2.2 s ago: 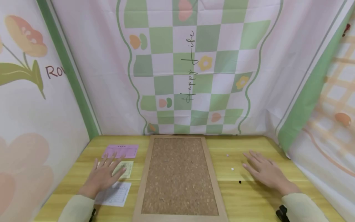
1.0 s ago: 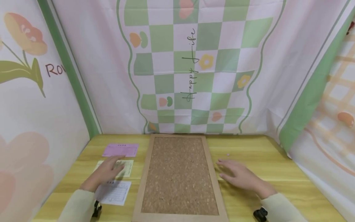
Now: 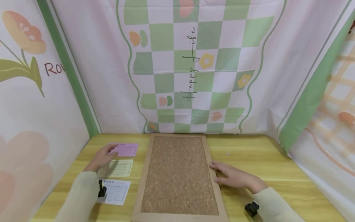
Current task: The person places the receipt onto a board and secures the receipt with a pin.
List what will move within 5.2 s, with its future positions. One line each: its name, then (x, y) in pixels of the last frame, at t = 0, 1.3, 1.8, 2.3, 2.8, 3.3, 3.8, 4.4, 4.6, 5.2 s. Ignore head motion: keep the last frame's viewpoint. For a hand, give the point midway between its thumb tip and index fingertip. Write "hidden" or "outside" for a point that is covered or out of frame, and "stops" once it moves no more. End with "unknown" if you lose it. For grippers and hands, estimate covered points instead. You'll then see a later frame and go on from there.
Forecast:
pink receipt: (122, 150) (121, 149) (123, 149) (122, 149) (121, 149) (120, 147) (123, 143) (127, 139) (130, 137) (138, 140)
left hand: (125, 149) (118, 152) (119, 152) (117, 150) (111, 148) (111, 146) (113, 143) (117, 141) (121, 141) (130, 142)

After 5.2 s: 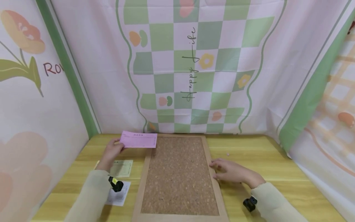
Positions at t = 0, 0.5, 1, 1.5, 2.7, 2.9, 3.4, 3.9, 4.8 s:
pink receipt: (138, 140) (147, 141) (158, 142) (166, 143) (176, 143) (177, 144) (178, 145) (180, 148) (179, 152)
left hand: (130, 142) (139, 143) (149, 143) (156, 143) (167, 142) (167, 143) (168, 145) (170, 146) (171, 151)
right hand: (218, 170) (217, 164) (209, 158) (202, 151) (200, 148) (200, 148) (202, 149) (203, 151) (204, 153)

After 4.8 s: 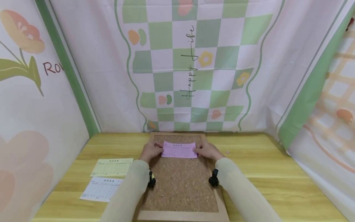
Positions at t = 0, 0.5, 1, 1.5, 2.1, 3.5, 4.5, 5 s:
right hand: (204, 151) (204, 151) (204, 152) (204, 151) (206, 149) (236, 153) stops

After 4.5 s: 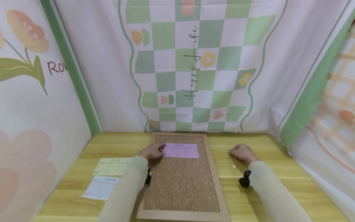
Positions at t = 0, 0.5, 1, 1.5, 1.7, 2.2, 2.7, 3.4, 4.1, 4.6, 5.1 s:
small pink push pin: (229, 153) (228, 152) (221, 147) (208, 146) (202, 145) (190, 144) (182, 144) stops
right hand: (238, 154) (236, 152) (228, 147) (216, 143) (210, 142) (197, 142) (190, 143) (187, 143) (187, 143) stops

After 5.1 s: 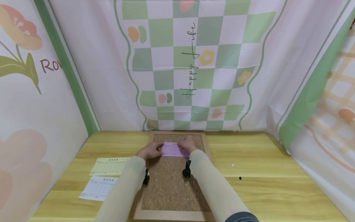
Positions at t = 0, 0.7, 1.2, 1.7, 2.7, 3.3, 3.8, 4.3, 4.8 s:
left hand: (171, 147) (171, 148) (171, 147) (171, 148) (171, 148) (171, 148) (171, 148) (170, 146) (163, 146)
right hand: (186, 145) (186, 144) (187, 143) (188, 142) (200, 147) (212, 158) stops

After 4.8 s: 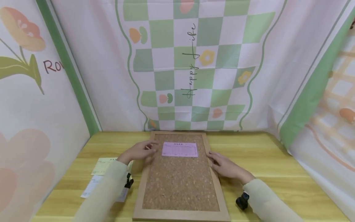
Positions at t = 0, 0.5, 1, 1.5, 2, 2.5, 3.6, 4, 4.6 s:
yellow receipt: (108, 166) (108, 166) (108, 166) (108, 166) (113, 165) (114, 164) (114, 164) (116, 162) (115, 158)
left hand: (164, 146) (146, 149) (123, 157) (111, 160) (112, 162) (113, 162) (108, 158) (106, 157) (105, 152)

